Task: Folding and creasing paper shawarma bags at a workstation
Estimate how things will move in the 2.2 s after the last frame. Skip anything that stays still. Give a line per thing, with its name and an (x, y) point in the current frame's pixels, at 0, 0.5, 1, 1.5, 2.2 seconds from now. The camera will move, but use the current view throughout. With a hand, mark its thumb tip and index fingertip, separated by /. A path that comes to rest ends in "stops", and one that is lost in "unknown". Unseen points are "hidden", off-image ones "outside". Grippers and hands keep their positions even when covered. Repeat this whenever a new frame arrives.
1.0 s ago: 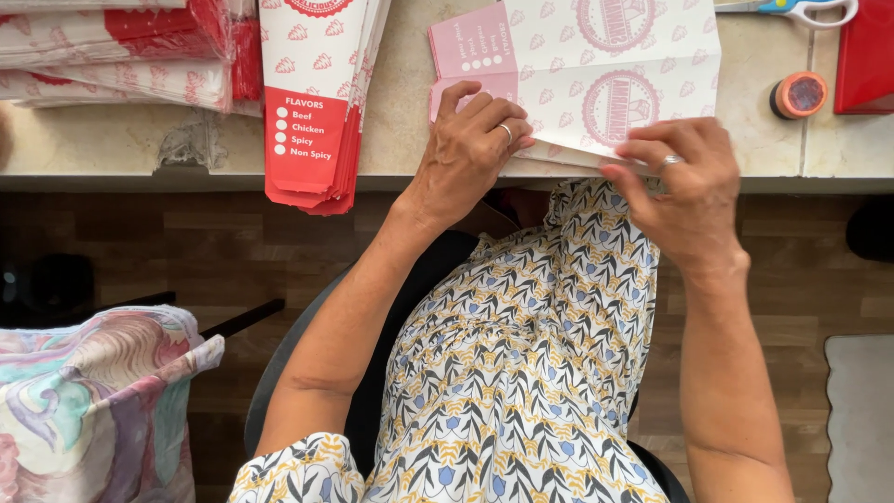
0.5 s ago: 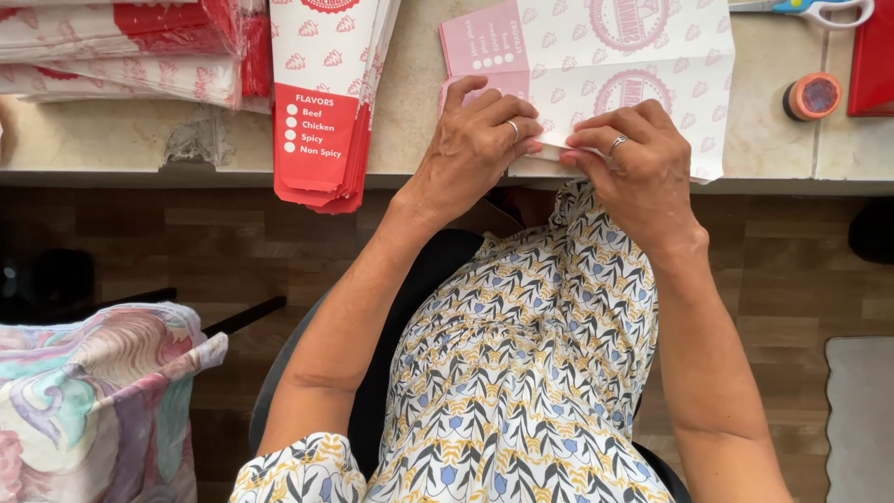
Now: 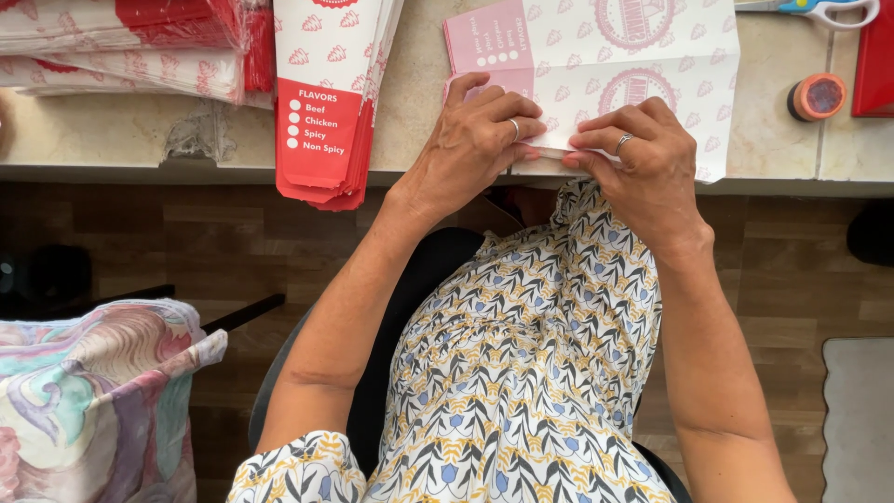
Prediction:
left hand: (539, 150)/(540, 132) (537, 146)/(542, 131) (542, 154)/(542, 132) (553, 140)/(530, 128) (536, 132)/(528, 132)
right hand: (560, 149)/(572, 141) (562, 150)/(571, 141) (565, 135)/(580, 139) (570, 128)/(582, 134) (540, 127)/(549, 136)

